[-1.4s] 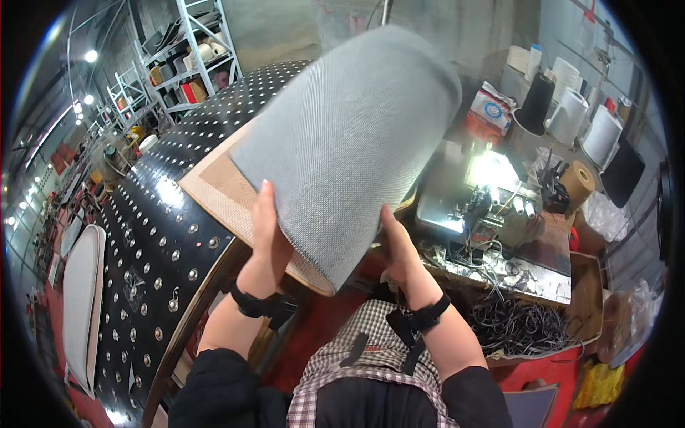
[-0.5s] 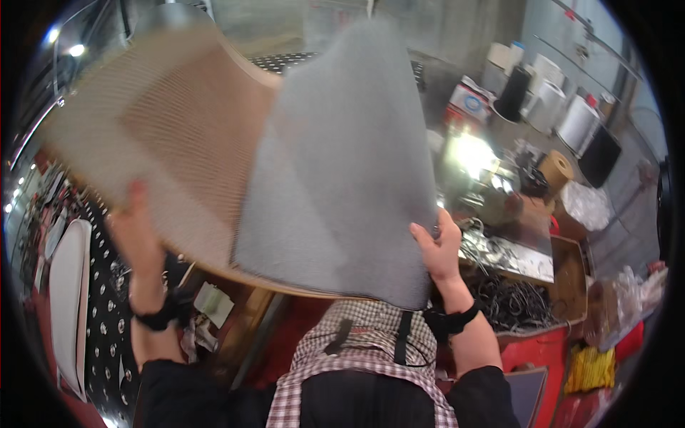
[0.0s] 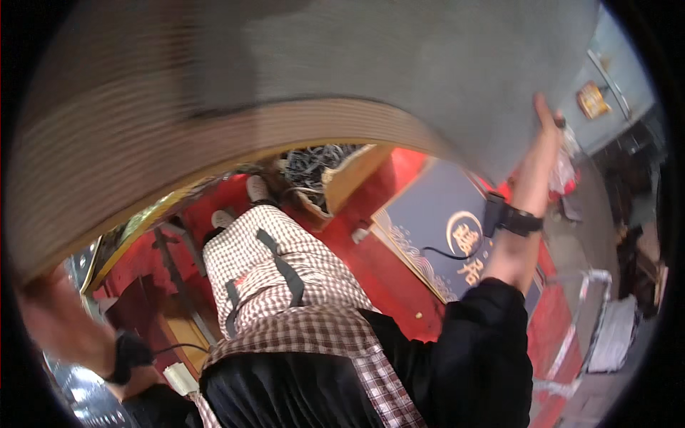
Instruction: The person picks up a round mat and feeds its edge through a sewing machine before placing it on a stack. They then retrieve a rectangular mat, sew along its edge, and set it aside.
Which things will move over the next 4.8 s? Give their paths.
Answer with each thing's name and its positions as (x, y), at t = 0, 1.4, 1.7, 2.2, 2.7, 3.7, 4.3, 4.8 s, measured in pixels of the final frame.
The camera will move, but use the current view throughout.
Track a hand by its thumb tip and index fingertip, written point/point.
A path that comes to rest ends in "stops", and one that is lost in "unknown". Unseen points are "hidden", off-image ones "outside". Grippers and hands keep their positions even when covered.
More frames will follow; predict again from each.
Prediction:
rectangular tan mat with grey backing: (278, 91) (457, 242) (451, 243) (457, 240) hidden hidden hidden hidden
left hand: (57, 231)/(30, 197) (154, 260)/(154, 244) (141, 277)/(142, 262) (136, 262)/(135, 246) outside unknown
right hand: (534, 100)/(542, 99) (448, 302)/(449, 303) (446, 305)/(447, 307) (456, 292)/(461, 285) (423, 199)/(422, 192) (250, 204)/(247, 200) (282, 201)/(277, 196) (283, 195)/(279, 192)

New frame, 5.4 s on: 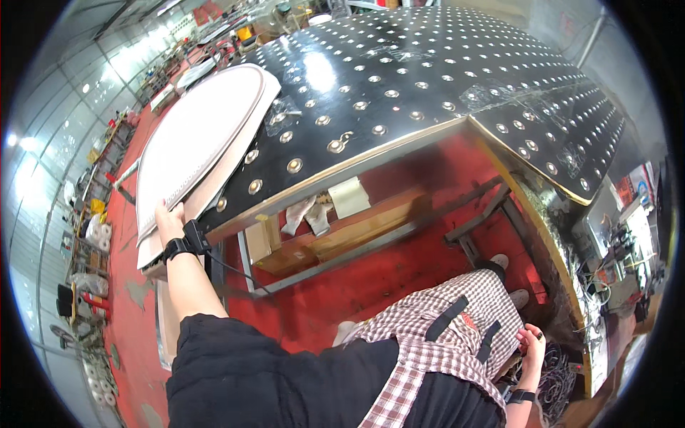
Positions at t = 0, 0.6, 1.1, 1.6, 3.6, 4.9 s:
round white mat with patterned border: (196, 139) (196, 128) (472, 173) (539, 188) (568, 188) (571, 181)
round beige mat: (227, 166) (256, 149) (316, 119) stops
small dark red lighter: hidden hidden (526, 355) hidden (558, 285) hidden
left hand: (171, 200)/(166, 200) (266, 45)/(274, 44) (557, 249)/(554, 246) (304, 223)/(328, 217) (417, 228)/(422, 217) (402, 207)/(404, 199)
right hand: (529, 330)/(528, 326) (522, 343)/(521, 339) (523, 344)/(522, 337) (586, 258)/(588, 246) (549, 272)/(568, 259) (560, 271)/(578, 261)

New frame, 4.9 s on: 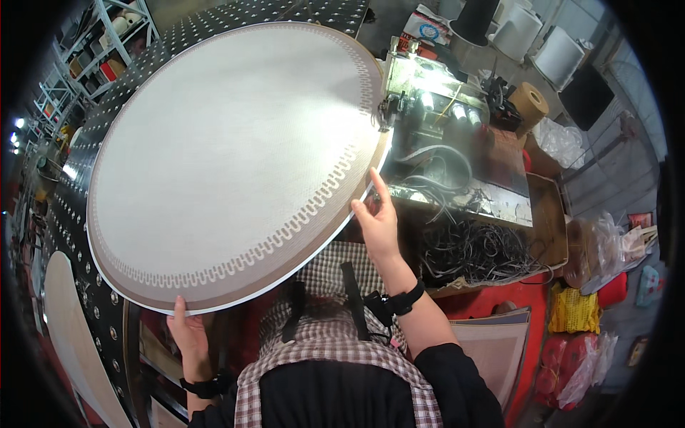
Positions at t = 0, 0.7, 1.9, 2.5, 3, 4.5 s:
grey trimmed edge strip: (441, 166) (441, 166) (441, 166) (441, 166) (441, 166) (470, 203)
left hand: (178, 297)/(177, 286) (198, 302)/(199, 289) (204, 305)/(204, 293) (192, 303)/(198, 292) (184, 300)/(185, 288) (149, 298)/(154, 284)
right hand: (350, 206)/(367, 174) (339, 220)/(355, 184) (331, 229)/(349, 191) (338, 223)/(356, 188) (338, 223)/(356, 187) (525, 234)/(525, 235)

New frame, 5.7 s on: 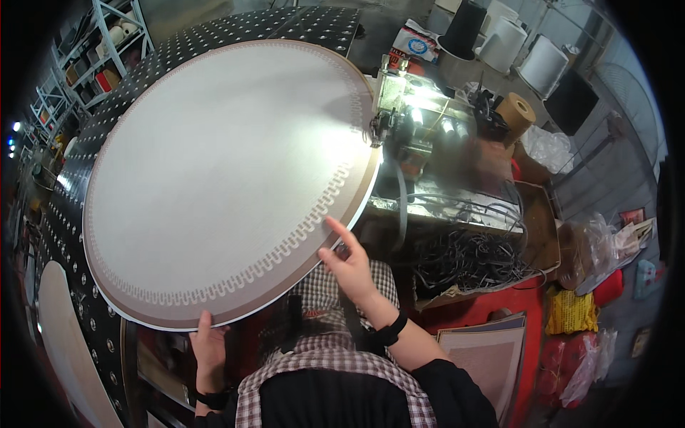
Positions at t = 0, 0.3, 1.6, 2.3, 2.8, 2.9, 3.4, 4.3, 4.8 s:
small dark red lighter: (342, 250) (364, 224) hidden hidden hidden hidden hidden hidden (340, 230)
left hand: (196, 314)/(197, 299) (174, 315)/(173, 299) (186, 311)/(189, 300) (203, 315)/(202, 304) (209, 314)/(210, 304) (205, 314)/(206, 303) (197, 312)/(204, 307) (212, 305)/(217, 299) (170, 305)/(173, 292)
right hand: (320, 253)/(329, 219) (340, 229)/(351, 199) (330, 240)/(342, 206) (320, 250)/(337, 212) (316, 258)/(325, 218) (325, 248)/(336, 211) (335, 235)/(348, 203) (302, 290)/(293, 267) (323, 232)/(321, 211)

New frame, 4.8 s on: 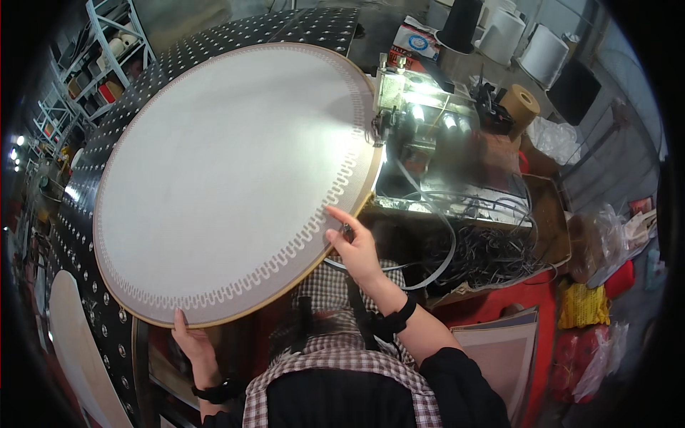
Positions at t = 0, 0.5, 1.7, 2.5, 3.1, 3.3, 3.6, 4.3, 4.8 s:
round white mat with patterned border: (231, 180) (232, 177) (235, 173) (229, 175) (218, 147) (221, 145) (230, 135) (259, 112) (257, 113)
small dark red lighter: (347, 231) (354, 220) (369, 192) (374, 177) (330, 175) (339, 168) (352, 158) (341, 142) (339, 134)
left hand: (181, 310)/(183, 297) (207, 305)/(206, 294) (234, 301)/(235, 294) (218, 292)/(218, 277) (146, 257)/(144, 250) (147, 238)/(121, 229) (312, 177)/(317, 145) (341, 122)/(346, 113) (335, 126)/(342, 115)
right hand: (329, 234)/(327, 212) (334, 224)/(348, 190) (354, 193)/(361, 169) (354, 173)/(362, 155) (317, 173)/(321, 158) (347, 172)/(350, 160) (348, 161)/(344, 148) (352, 127)/(339, 134) (349, 127)/(336, 137)

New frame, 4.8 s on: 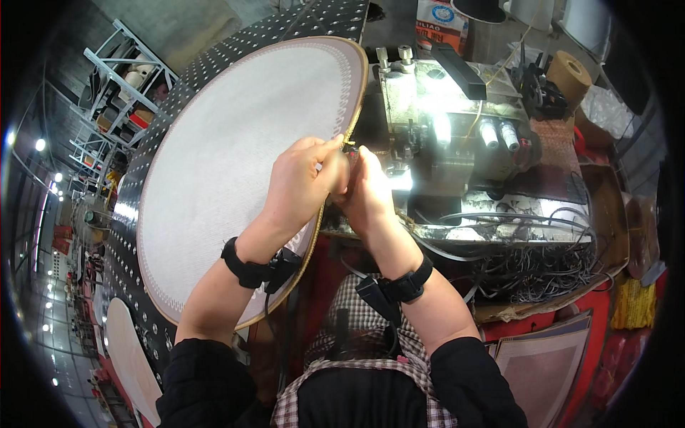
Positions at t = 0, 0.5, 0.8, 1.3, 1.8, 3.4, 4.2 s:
round white mat with patterned border: (241, 166) (210, 194) (196, 224) (242, 257) (251, 260) (245, 247) (161, 271)
small dark red lighter: (350, 160) (344, 169) (370, 220) (401, 284) (377, 303) (400, 283) hidden
left hand: (338, 158)/(346, 141) (305, 178)/(312, 155) (278, 219)/(282, 192) (328, 316)/(337, 300) (331, 316)/(339, 299) (311, 320)/(313, 303) (239, 350)/(239, 335)
right hand: (362, 148)/(345, 166) (353, 162)/(337, 155) (319, 218)/(318, 174) (402, 282)/(392, 278) (376, 285)/(373, 310) (379, 284)/(373, 281) (209, 272)/(221, 267)

